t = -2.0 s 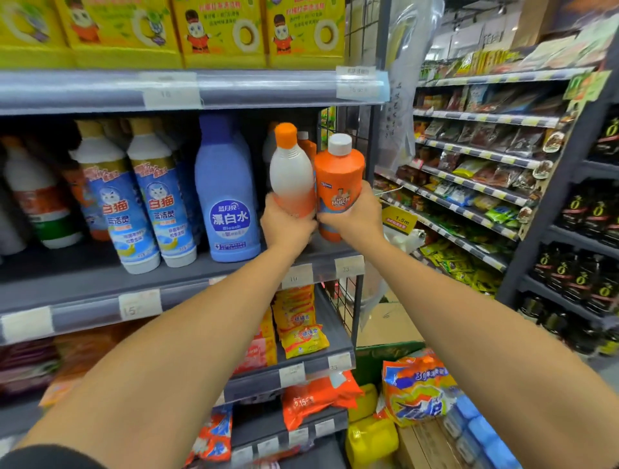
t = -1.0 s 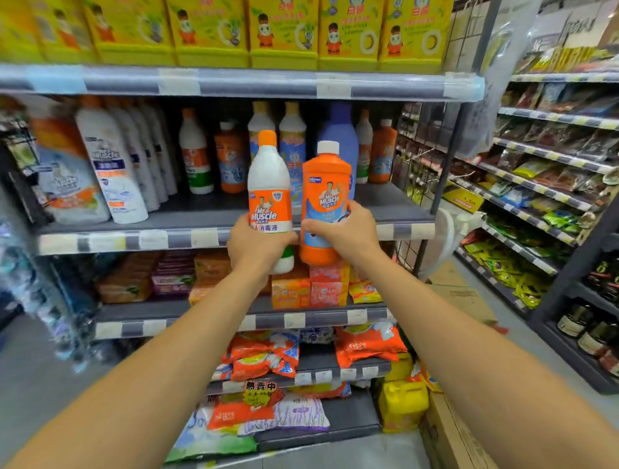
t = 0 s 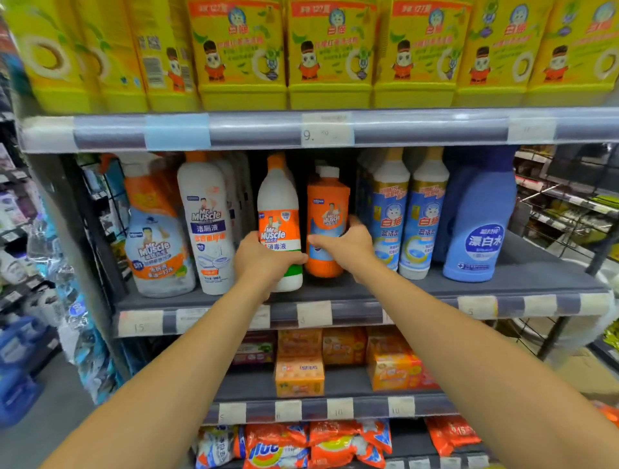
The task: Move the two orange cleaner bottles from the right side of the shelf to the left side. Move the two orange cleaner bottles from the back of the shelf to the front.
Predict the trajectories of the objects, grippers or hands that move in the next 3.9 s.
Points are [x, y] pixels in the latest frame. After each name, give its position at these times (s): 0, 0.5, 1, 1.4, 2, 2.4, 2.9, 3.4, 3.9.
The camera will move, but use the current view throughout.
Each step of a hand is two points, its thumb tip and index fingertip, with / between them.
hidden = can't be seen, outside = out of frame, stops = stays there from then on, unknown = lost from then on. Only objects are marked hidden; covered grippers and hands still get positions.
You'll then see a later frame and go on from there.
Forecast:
white Mr Muscle bottle with orange cap: [280, 223] [275, 217] [282, 211] [283, 207] [284, 205] [289, 215] stops
left hand: [308, 255]/[275, 238] [302, 244]/[272, 231] [309, 252]/[275, 233] [304, 254]/[282, 239] [303, 254]/[280, 238] [312, 270]/[288, 259] [449, 328]/[417, 287] [611, 354]/[570, 310] [573, 279]/[543, 256]
right hand: [307, 238]/[330, 220] [307, 234]/[329, 216] [307, 250]/[326, 233] [308, 244]/[325, 234] [311, 246]/[322, 239] [321, 272]/[335, 255] [468, 324]/[464, 293] outside [592, 278]/[586, 261]

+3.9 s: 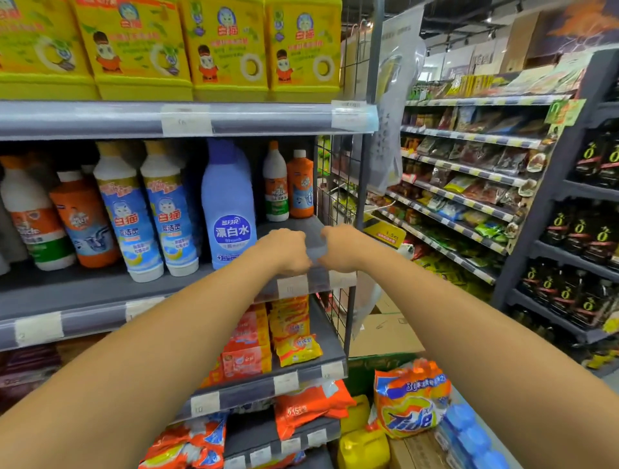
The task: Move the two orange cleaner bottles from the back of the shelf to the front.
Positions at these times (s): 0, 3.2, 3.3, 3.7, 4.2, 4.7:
white Mr Muscle bottle with orange cap: [276, 183] [294, 184] [296, 188] [297, 209] [234, 266] [27, 345]
orange cleaner bottle with white cap: [301, 185] [339, 211] [340, 214] [354, 237] [326, 278] [144, 307]
left hand: [308, 259]/[297, 241] [302, 201]/[284, 199] [306, 204]/[286, 202] [321, 227]/[291, 221] [274, 300]/[245, 280] [94, 372]/[76, 350]
right hand: [321, 256]/[326, 242] [323, 223]/[339, 212] [324, 224]/[340, 214] [333, 250]/[351, 238] [298, 300]/[319, 274] [134, 331]/[166, 298]

